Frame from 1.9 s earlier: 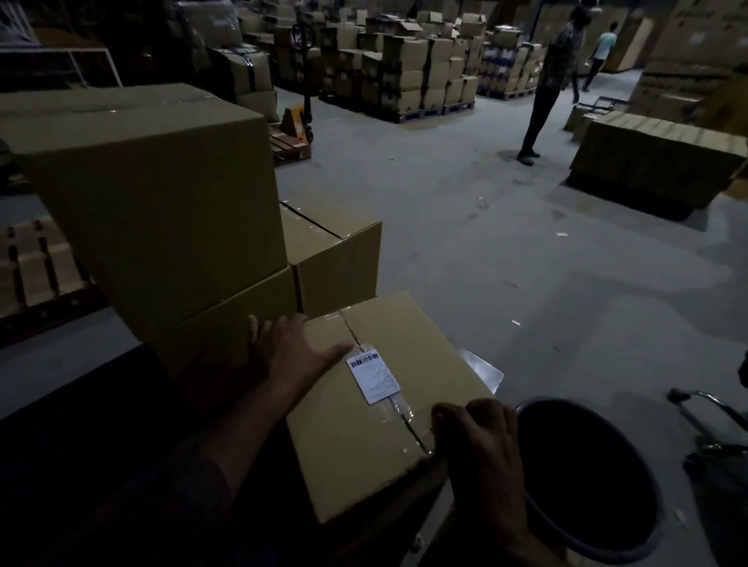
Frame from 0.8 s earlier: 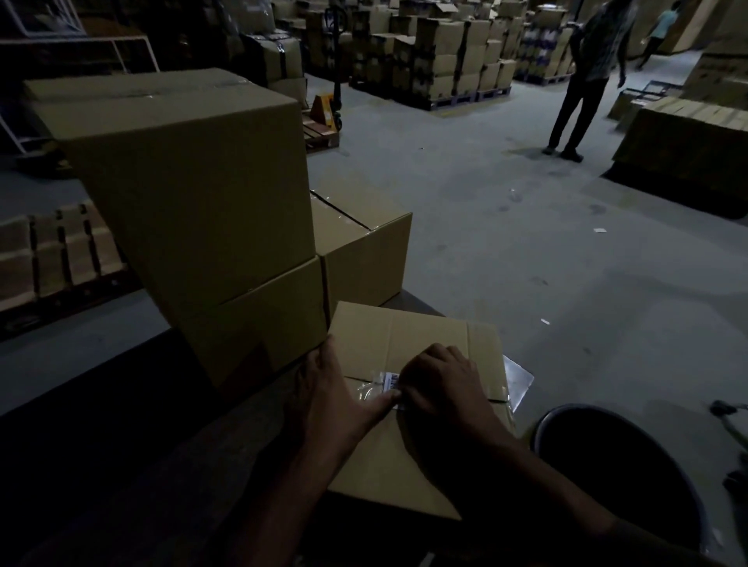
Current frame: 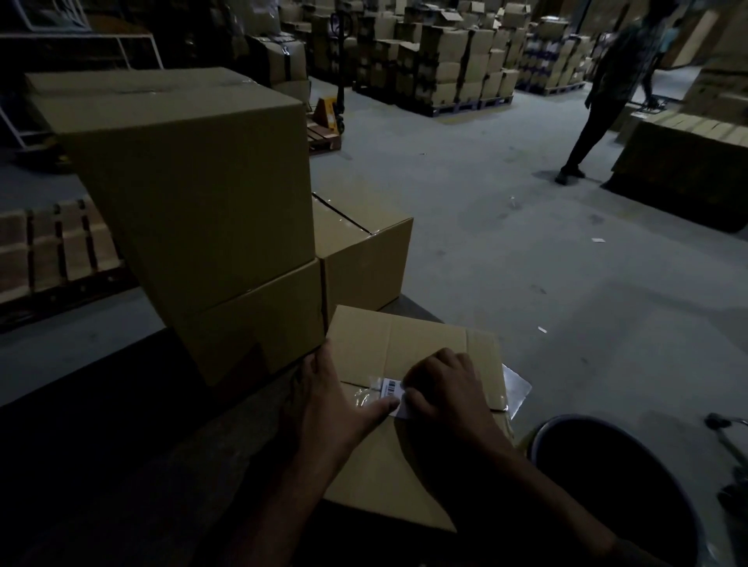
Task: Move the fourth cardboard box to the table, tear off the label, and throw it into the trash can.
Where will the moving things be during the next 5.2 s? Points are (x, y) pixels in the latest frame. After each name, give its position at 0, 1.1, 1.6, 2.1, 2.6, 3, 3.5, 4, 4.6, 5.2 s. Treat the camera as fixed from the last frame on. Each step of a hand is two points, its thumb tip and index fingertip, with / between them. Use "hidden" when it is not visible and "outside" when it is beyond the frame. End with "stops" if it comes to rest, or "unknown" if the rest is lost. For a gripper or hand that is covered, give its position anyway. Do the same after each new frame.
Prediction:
taped cardboard box: (411, 421) (413, 425) (414, 426) (412, 426) (420, 437) (413, 436) stops
left hand: (401, 393)/(327, 333) (400, 394)/(327, 332) (401, 395)/(327, 332) (402, 394)/(326, 333) (385, 429)/(311, 364) (379, 364)/(329, 320) (423, 383)/(364, 318) stops
right hand: (406, 383)/(408, 377) (426, 387)/(433, 382) (432, 388)/(445, 386) (462, 400)/(470, 389) (463, 386)/(461, 366) (440, 375)/(441, 364) (434, 382)/(431, 381) (431, 381)/(429, 377) (441, 384)/(437, 384) (436, 385)/(431, 376)

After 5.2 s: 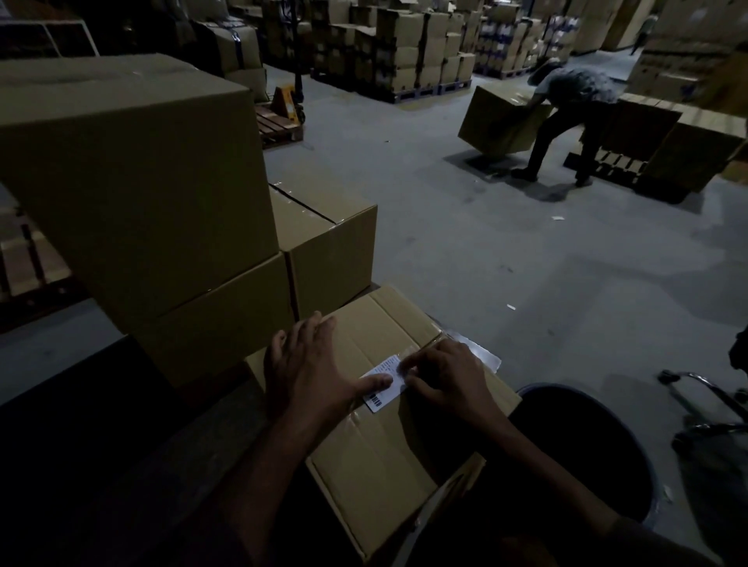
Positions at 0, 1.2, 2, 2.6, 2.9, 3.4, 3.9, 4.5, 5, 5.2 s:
taped cardboard box: (386, 417) (381, 413) (393, 430) (392, 431) (392, 431) (388, 428) (395, 412) stops
white barcode label: (385, 383) (385, 383) (385, 383) (385, 383) (385, 383) (385, 383) (385, 383) (385, 370) (369, 363) (366, 361)
left hand: (392, 366)/(330, 307) (354, 352)/(295, 319) (392, 381)/(314, 321) (386, 377)/(315, 322) (384, 377)/(315, 323) (343, 389)/(286, 358) (358, 406)/(301, 350) (363, 339)/(336, 315) stops
right hand: (407, 368)/(402, 359) (439, 417)/(443, 399) (405, 377)/(403, 372) (400, 384)/(397, 381) (406, 382)/(406, 381) (446, 390)/(451, 371) (403, 350)/(407, 346) (375, 359)/(400, 359) (389, 362)/(402, 360) (393, 362)/(404, 362)

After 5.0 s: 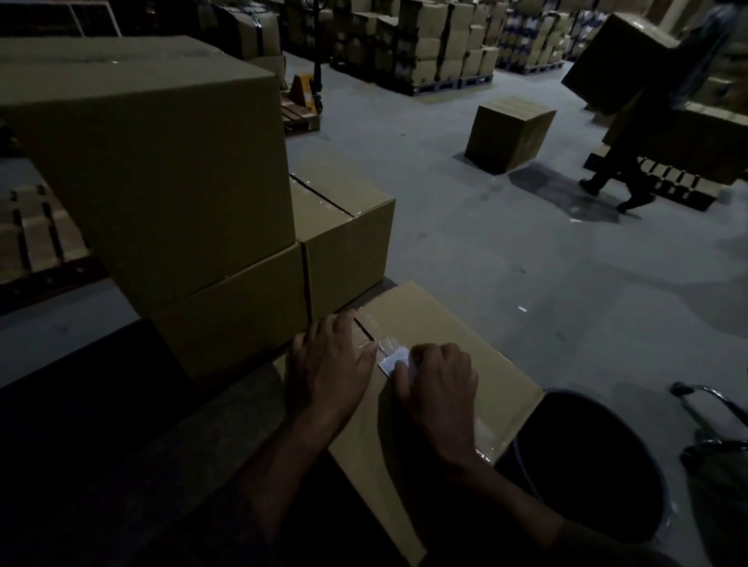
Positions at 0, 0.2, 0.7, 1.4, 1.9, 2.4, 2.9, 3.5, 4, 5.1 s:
taped cardboard box: (407, 406) (408, 404) (409, 404) (422, 426) (381, 406) stops
white barcode label: (395, 362) (392, 361) (392, 360) (398, 404) (366, 390) (361, 382) (359, 383) (364, 381) (367, 379) (465, 338)
left hand: (373, 336)/(349, 309) (372, 336)/(348, 309) (374, 335)/(349, 310) (342, 372)/(315, 335) (299, 365)/(281, 347) (321, 339)/(302, 321) (322, 340)/(305, 321) (321, 339)/(305, 320) (321, 336)/(303, 317) (374, 357)/(347, 338)
right hand: (403, 359)/(415, 357) (406, 359)/(417, 359) (403, 345)/(421, 351) (393, 398)/(404, 380) (349, 384)/(373, 359) (358, 344)/(378, 350) (351, 343)/(371, 347) (354, 344)/(365, 342) (357, 343)/(368, 348) (447, 338)/(432, 342)

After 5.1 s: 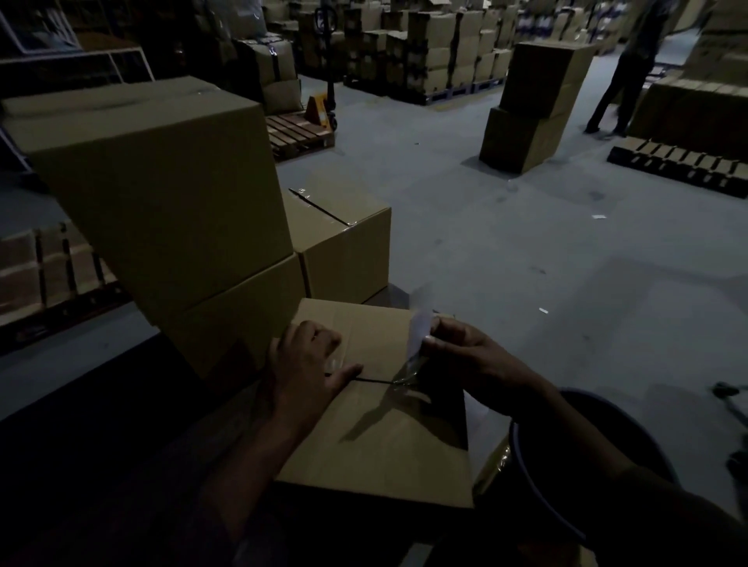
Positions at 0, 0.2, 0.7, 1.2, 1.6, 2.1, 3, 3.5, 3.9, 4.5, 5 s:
taped cardboard box: (376, 407) (376, 407) (344, 406) (344, 406) (344, 406) (344, 406) (353, 407) (354, 402) (408, 376) (436, 268) (416, 142)
white barcode label: (420, 331) (436, 341) (636, 436) (618, 475) (589, 504) (638, 503) hidden hidden hidden hidden hidden
left hand: (361, 357)/(339, 340) (358, 357)/(342, 342) (618, 422)/(605, 377) (581, 451)/(554, 414) (572, 433)/(551, 397) (497, 377)/(486, 351) (344, 402)/(316, 379) (347, 441)/(315, 411) (349, 362)/(319, 341) (416, 312)/(349, 272) (394, 144)/(336, 107)
right hand: (424, 336)/(412, 340) (448, 347)/(438, 345) (636, 446)/(636, 441) (616, 497)/(628, 497) (584, 493)/(591, 499) (506, 383)/(503, 385) (391, 395)/(382, 381) (393, 328)/(400, 308) (475, 347)/(499, 330) (536, 254)/(537, 238) (500, 107)/(506, 92)

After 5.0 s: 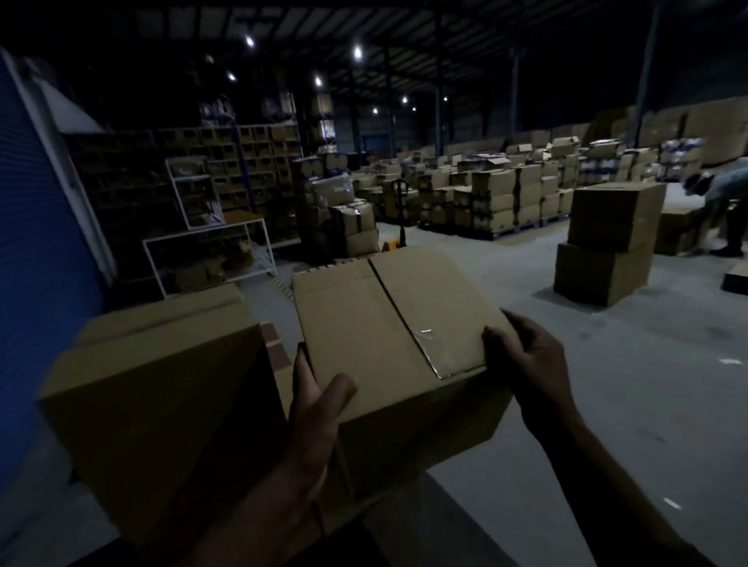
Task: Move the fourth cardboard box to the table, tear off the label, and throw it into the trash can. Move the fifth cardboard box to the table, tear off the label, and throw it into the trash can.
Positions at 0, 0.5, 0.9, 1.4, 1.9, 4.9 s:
taped cardboard box: (400, 357) (364, 315) (340, 327) (338, 342) stops
left hand: (361, 374)/(316, 330) (325, 293)/(283, 277) (301, 273)/(263, 249) (285, 297)/(286, 280) (235, 345)/(230, 324) outside
right hand: (490, 322)/(500, 302) (425, 266)/(432, 255) (390, 264)/(397, 260) (372, 281)/(381, 264) (267, 351)/(262, 334) outside

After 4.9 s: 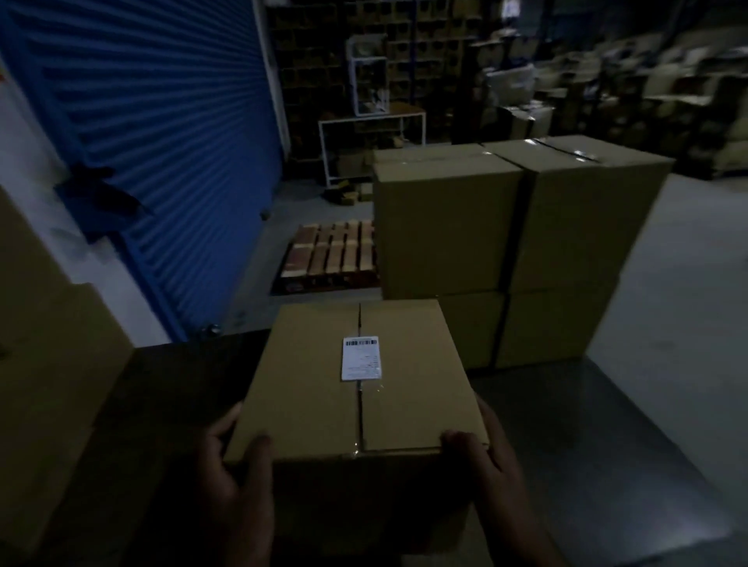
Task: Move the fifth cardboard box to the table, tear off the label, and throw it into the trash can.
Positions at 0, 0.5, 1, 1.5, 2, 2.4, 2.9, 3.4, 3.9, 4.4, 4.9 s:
taped cardboard box: (360, 403) (474, 445) (491, 442) (488, 439) (489, 440) (491, 442) (512, 445) (523, 452) stops
left hand: (265, 419)/(236, 396) (432, 491)/(401, 484) (471, 410)/(458, 387) (489, 406)/(482, 380) (486, 405)/(474, 380) (478, 387)/(451, 359) (487, 421)/(442, 361) (515, 405)/(473, 363) (506, 401)/(469, 360) (498, 389)/(446, 341) (531, 411)/(482, 360)
right hand: (442, 418)/(459, 372) (569, 441)/(577, 414) (500, 420)/(512, 417) (499, 406)/(504, 405) (497, 402)/(496, 396) (547, 472)/(552, 473) (549, 414)/(551, 402) (543, 425)/(553, 419) (558, 442)/(570, 423) (587, 466)/(575, 439) (544, 424)/(550, 425)

